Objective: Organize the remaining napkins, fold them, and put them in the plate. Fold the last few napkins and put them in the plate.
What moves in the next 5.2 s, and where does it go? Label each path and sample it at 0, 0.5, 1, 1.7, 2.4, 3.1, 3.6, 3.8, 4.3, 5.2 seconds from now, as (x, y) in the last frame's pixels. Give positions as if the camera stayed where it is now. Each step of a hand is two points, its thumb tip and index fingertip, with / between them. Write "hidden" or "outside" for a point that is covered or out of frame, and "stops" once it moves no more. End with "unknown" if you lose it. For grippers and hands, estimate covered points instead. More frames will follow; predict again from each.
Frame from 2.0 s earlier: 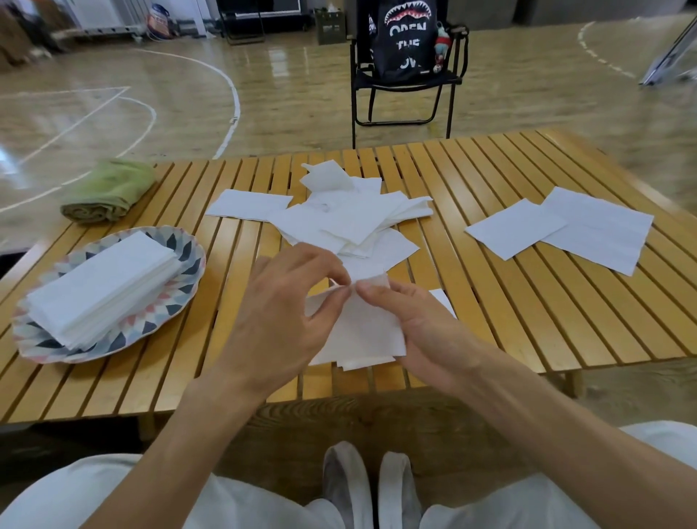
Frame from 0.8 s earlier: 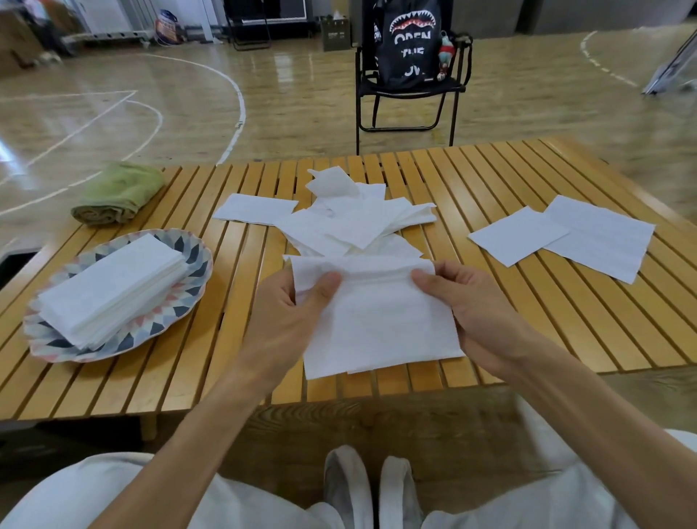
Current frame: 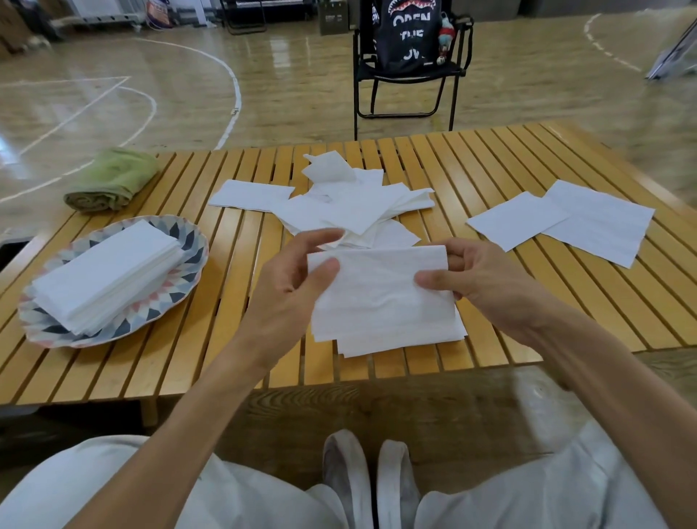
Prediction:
white paper napkin: (381, 292) (392, 285) (405, 300) (396, 313) (388, 313) (99, 236) (86, 262) (102, 261) stops
small stack of folded white napkins: (397, 340) (397, 340) (397, 340) (397, 340) (395, 343) (68, 250) (53, 273) hidden hidden hidden
left hand: (334, 257)/(348, 240) (334, 265)/(343, 267) (341, 317)/(363, 307) (353, 336)/(360, 329) (356, 315)/(348, 303) (68, 254)/(22, 235) (61, 279)/(5, 249) (85, 265)/(72, 232) (110, 253)/(89, 216) (346, 247)/(335, 226)
right hand: (417, 278)/(413, 251) (432, 266)/(427, 258) (467, 256)/(443, 266) (441, 294)/(432, 294) (413, 315)/(413, 298) (154, 219)/(165, 209) (137, 229)/(144, 211) (103, 241)/(97, 217) (127, 234)/(126, 213) (366, 242)/(370, 226)

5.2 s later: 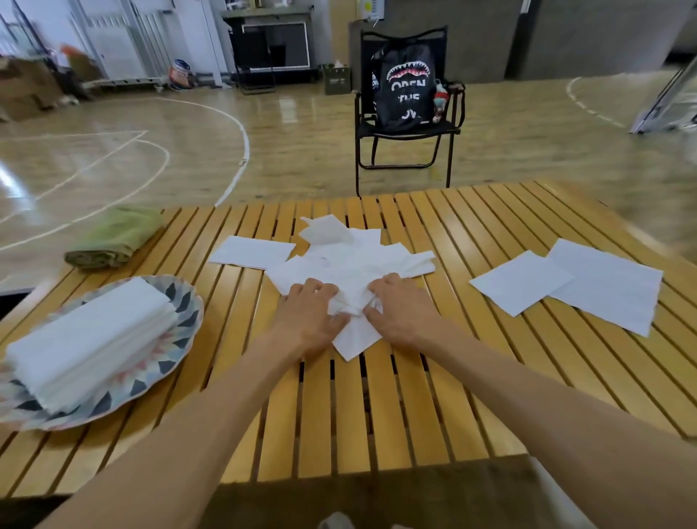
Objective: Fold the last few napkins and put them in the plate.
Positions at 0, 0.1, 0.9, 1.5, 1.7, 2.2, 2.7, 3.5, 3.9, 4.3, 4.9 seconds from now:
loose pile of white napkins: (352, 275) (351, 281) (446, 343) (487, 326) stops
white paper napkin: hidden hidden (465, 335) (502, 323) (500, 325) (376, 326) (334, 378) stops
left hand: (347, 310)/(335, 286) (347, 318)/(335, 293) (452, 378)/(439, 341) (499, 360)/(472, 306) (491, 341)/(453, 289) (342, 310)/(345, 295) (297, 364)/(288, 378) (319, 380)/(317, 354) (318, 377)/(314, 349) (320, 375)/(316, 351) (322, 380)/(320, 357)
right hand: (367, 305)/(371, 287) (369, 312)/(371, 293) (481, 312)/(452, 289) (509, 296)/(507, 290) (507, 294)/(508, 290) (412, 305)/(413, 280) (386, 356)/(393, 345) (437, 328)/(438, 330) (434, 344)/(439, 324) (448, 324)/(448, 326) (438, 336)/(446, 335)

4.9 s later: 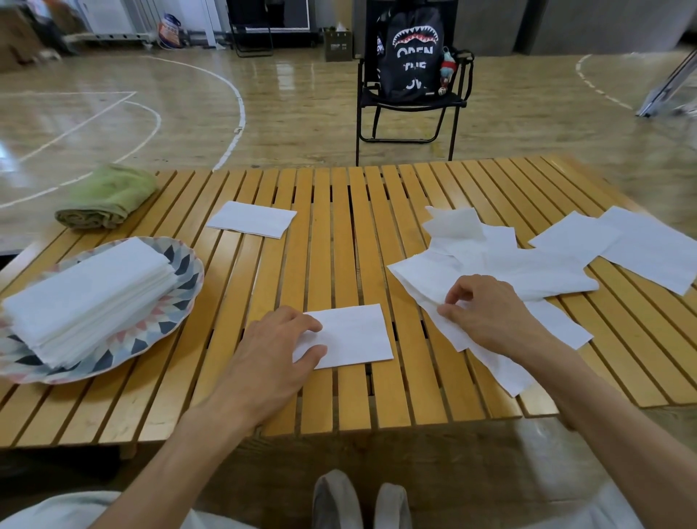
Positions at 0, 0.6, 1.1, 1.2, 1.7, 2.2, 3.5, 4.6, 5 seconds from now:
white paper napkin: (438, 284) (441, 290) (378, 300) (358, 321) (332, 335) (331, 334) (345, 334) stops
left hand: (324, 343)/(323, 321) (325, 345)/(323, 323) (350, 343)/(324, 268) (353, 329)/(331, 267) (292, 312)/(281, 284) (292, 312)/(282, 284) (327, 336)/(328, 304) (343, 337)/(336, 297) (341, 337)/(335, 298)
right hand: (440, 304)/(447, 303) (454, 324)/(448, 301) (407, 301)/(406, 304) (393, 309)/(390, 314) (377, 319)/(384, 295) (376, 322)/(381, 289) (398, 311)/(392, 296) (500, 274)/(508, 268) (506, 283)/(514, 286)

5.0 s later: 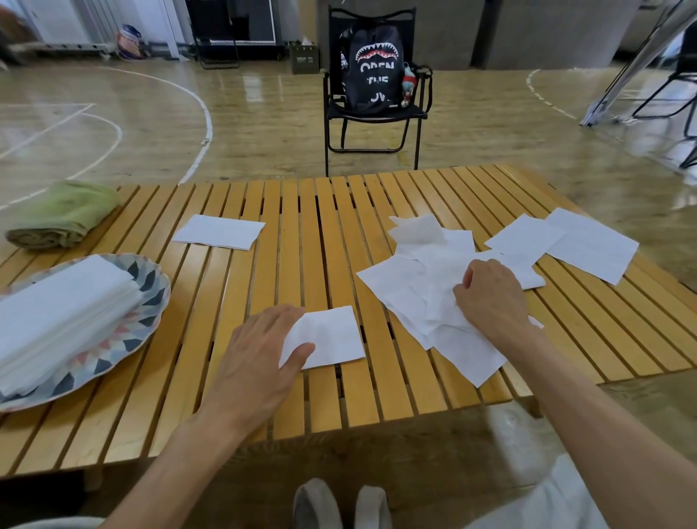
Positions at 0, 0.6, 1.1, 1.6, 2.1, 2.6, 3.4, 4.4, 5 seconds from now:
white paper napkin: (479, 273) (477, 273) (426, 226) (328, 321) (325, 328) (328, 330) (329, 323) (307, 337) (310, 338)
left hand: (310, 342)/(303, 305) (309, 341)/(301, 305) (315, 324)/(305, 288) (287, 298)/(292, 285) (280, 294)/(279, 280) (282, 300)/(295, 303) (254, 290)/(290, 300) (267, 331)/(261, 295) (286, 339)/(288, 302)
right hand: (464, 283)/(471, 285) (470, 270)/(477, 276) (468, 222)/(463, 225) (389, 257)/(365, 271) (365, 298)/(354, 287) (367, 296)/(354, 288) (387, 284)/(369, 293) (342, 329)/(339, 316) (328, 331)/(318, 305)

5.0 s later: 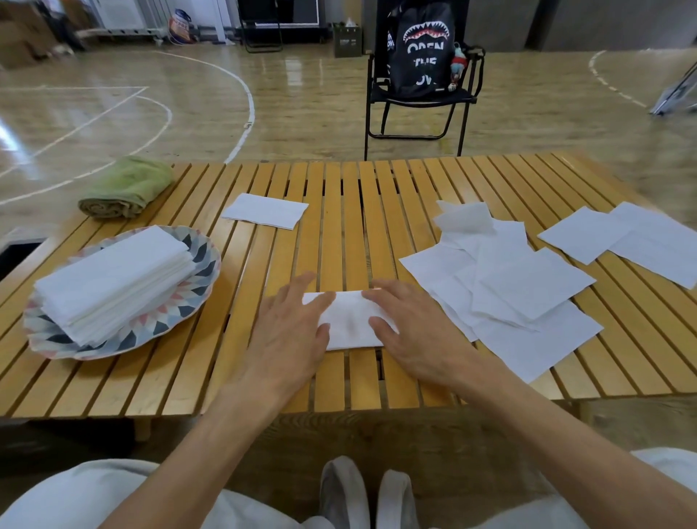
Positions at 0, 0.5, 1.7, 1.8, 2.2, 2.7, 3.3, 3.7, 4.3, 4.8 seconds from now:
white paper napkin: (537, 284) (537, 284) (534, 284) (533, 282) (536, 269) (471, 250) (363, 308) (350, 309) (347, 317) (355, 319)
left hand: (329, 317)/(333, 282) (334, 321)/(336, 289) (348, 323)/(352, 296) (348, 322)/(352, 295) (348, 323)/(353, 294) (362, 312)/(351, 272) (327, 298)/(328, 286) (308, 293)/(310, 299) (307, 302)/(303, 310) (317, 313)/(320, 286)
right hand: (371, 313)/(362, 287) (424, 289)/(423, 267) (555, 284)/(576, 285) (554, 284)/(572, 286) (576, 252)/(578, 251) (485, 232)/(487, 209) (400, 294)/(394, 294) (398, 293)/(405, 271) (393, 306)/(394, 283) (379, 305)/(375, 290)

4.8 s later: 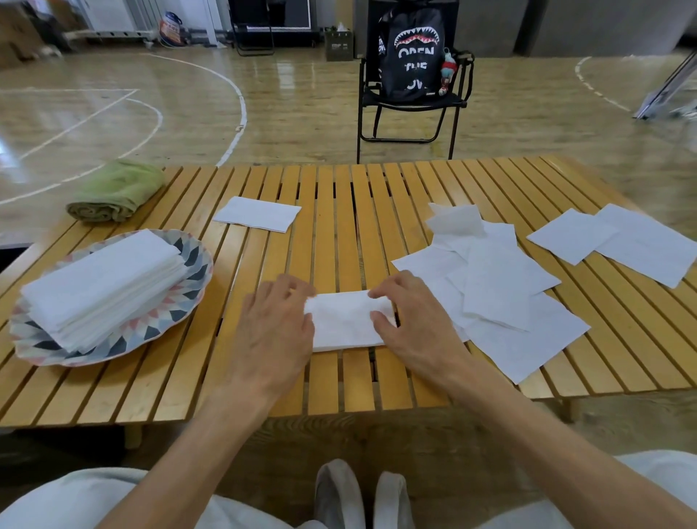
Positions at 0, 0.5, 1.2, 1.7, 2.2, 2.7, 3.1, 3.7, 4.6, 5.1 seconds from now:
white paper napkin: (497, 286) (497, 286) (497, 278) (353, 271) (384, 306) (353, 308) (342, 318) stops
left hand: (311, 315)/(313, 288) (326, 325)/(344, 303) (334, 325)/(353, 304) (356, 291)/(361, 281) (347, 284)/(312, 234) (321, 284)/(324, 274) (305, 299)/(295, 283) (304, 302)/(290, 268) (333, 323)/(340, 300) (343, 324)/(348, 295)
right hand: (372, 307)/(368, 292) (406, 283)/(401, 273) (472, 284)/(485, 295) (371, 306)/(374, 305) (395, 283)/(403, 292) (399, 264)/(382, 291) (383, 304)/(391, 291) (379, 307)/(385, 284) (365, 323)/(356, 302) (453, 279)/(465, 270)

